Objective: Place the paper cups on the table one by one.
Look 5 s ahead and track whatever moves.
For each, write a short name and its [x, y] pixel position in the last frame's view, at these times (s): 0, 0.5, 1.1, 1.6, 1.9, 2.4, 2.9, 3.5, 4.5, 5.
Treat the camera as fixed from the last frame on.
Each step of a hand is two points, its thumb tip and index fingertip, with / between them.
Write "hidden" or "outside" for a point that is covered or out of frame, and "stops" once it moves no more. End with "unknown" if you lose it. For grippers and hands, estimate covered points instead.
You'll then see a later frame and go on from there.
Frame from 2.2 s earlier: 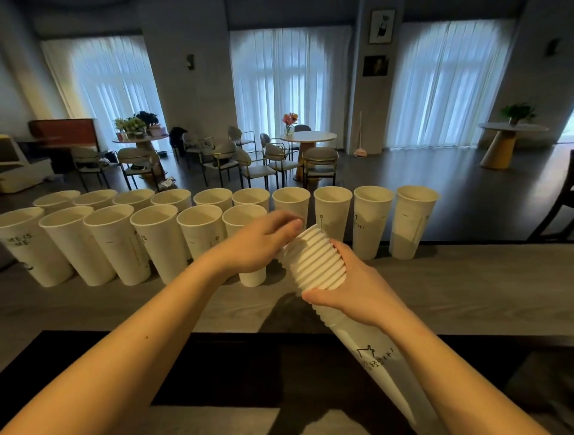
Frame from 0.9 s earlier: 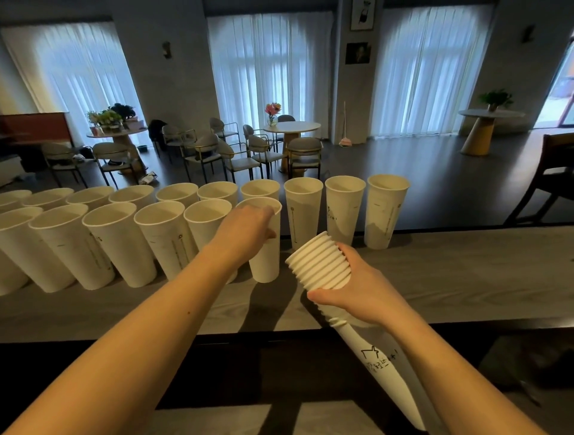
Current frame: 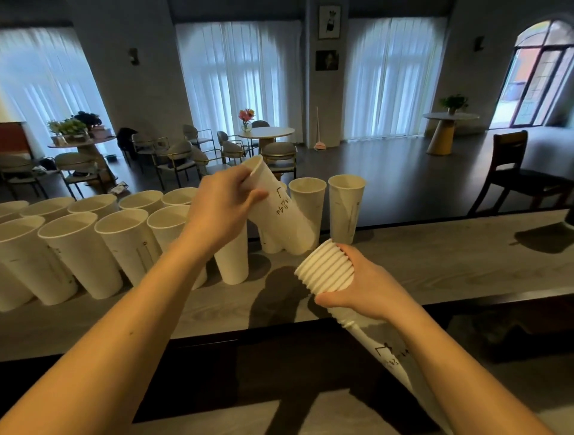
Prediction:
stack of white paper cups: [363, 327] [364, 316] [370, 319] [401, 324] [402, 321] [397, 314] [409, 319] [431, 329] [399, 352] [418, 346]
white paper cup: [280, 208] [277, 239] [272, 235] stops
white paper cup: hidden hidden [327, 249] [335, 209] [322, 240] [319, 240] [315, 225] stops
white paper cup: hidden hidden hidden hidden hidden hidden [369, 241] [365, 238] [341, 251] [346, 243]
left hand: [267, 186]/[262, 178] [289, 223]/[286, 212] [332, 237]/[340, 255] [324, 176]/[322, 170] [338, 214]/[339, 214] [342, 206]/[339, 184] [380, 250]/[379, 246] [379, 223]/[378, 211] [351, 252]/[356, 250] [356, 275]/[370, 251]
right hand: [314, 299]/[329, 241] [319, 286]/[332, 234] [321, 289]/[335, 231] [350, 285]/[365, 234] [354, 282]/[374, 236] [349, 277]/[370, 231] [358, 285]/[379, 230] [383, 280]/[420, 237] [347, 299]/[378, 255] [368, 293]/[398, 250]

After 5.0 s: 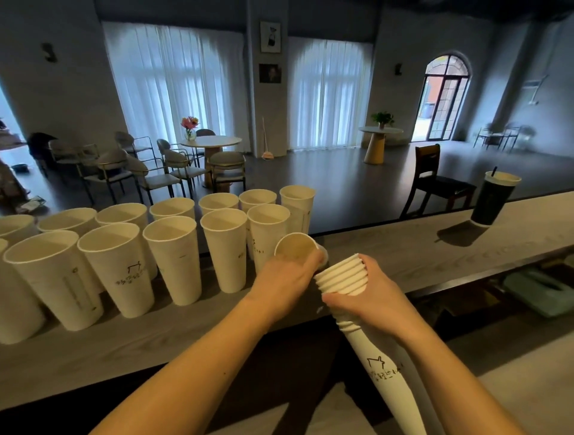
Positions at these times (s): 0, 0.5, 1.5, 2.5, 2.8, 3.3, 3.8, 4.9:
stack of white paper cups: [370, 343] [377, 330] [361, 347] outside outside outside outside outside
white paper cup: [300, 252] [323, 235] [312, 236] stops
white paper cup: hidden hidden [321, 266] outside outside outside outside outside
left hand: [310, 282]/[322, 258] [317, 240]/[329, 216] [335, 271]/[332, 278] outside outside outside outside outside
right hand: [323, 298]/[347, 255] [332, 293]/[354, 255] [305, 304]/[321, 257] outside outside outside outside outside

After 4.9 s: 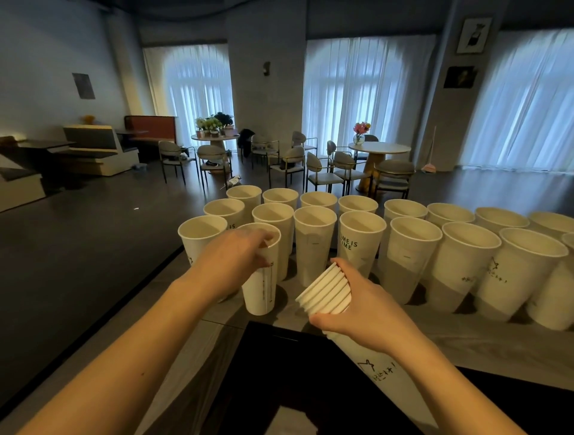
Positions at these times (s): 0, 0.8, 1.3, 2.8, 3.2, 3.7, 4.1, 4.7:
stack of white paper cups: [363, 343] [393, 345] [414, 355] [531, 391] [545, 385] outside outside outside
white paper cup: [260, 272] [249, 266] stops
white paper cup: hidden [330, 257] [309, 278] [298, 272] stops
white paper cup: hidden hidden hidden hidden hidden [512, 298] [459, 297] [426, 286]
left hand: [269, 260]/[274, 233] [343, 265]/[345, 266] [329, 269]/[325, 261] [402, 277]/[394, 268] [420, 257]/[397, 224] [533, 310]/[546, 322] [481, 282]/[469, 283] outside/[549, 265]
right hand: [311, 317]/[328, 255] [331, 311]/[343, 255] [361, 321]/[378, 270] [459, 357]/[453, 283] [472, 346]/[470, 271] [509, 347]/[505, 269] [547, 370]/[534, 300] [568, 378]/[564, 282]

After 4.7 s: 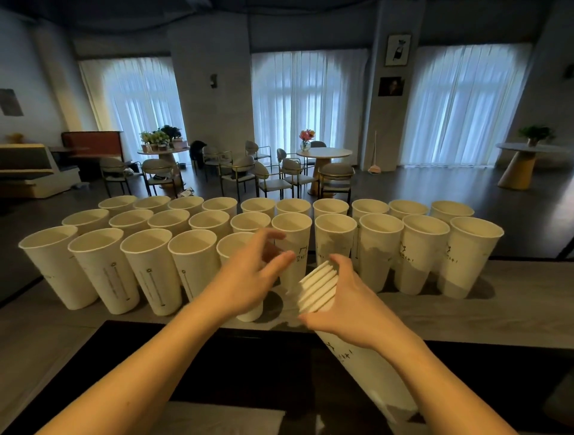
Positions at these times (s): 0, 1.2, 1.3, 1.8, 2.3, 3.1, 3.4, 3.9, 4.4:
stack of white paper cups: [354, 341] [378, 340] [376, 337] [404, 332] [440, 350] [451, 341] [475, 349] [488, 358] [492, 340]
white paper cup: hidden hidden hidden [364, 266] [361, 265] [352, 266] stops
white paper cup: hidden hidden hidden hidden hidden [426, 269] [448, 276] [404, 289] [405, 289]
left hand: [296, 253]/[293, 238] [307, 261]/[306, 252] [308, 261]/[306, 253] [370, 271]/[375, 288] [368, 247]/[359, 245] [431, 265]/[424, 275] [457, 289]/[452, 305] [428, 273]/[418, 264] [433, 256]/[414, 235]
right hand: [297, 320]/[323, 251] [327, 312]/[351, 252] [327, 312]/[351, 251] [344, 302]/[364, 260] [382, 318]/[405, 279] [393, 298]/[418, 258] [413, 309]/[438, 263] [430, 310]/[462, 270] [443, 293]/[483, 255]

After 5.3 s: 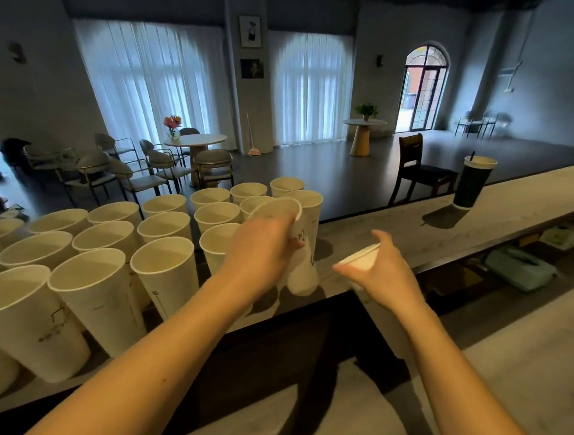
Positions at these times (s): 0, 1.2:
stack of white paper cups: [374, 283] [326, 245]
left hand: [304, 237]/[297, 222] [297, 254]/[291, 229]
right hand: [329, 269]/[368, 228] [310, 239]/[341, 207]

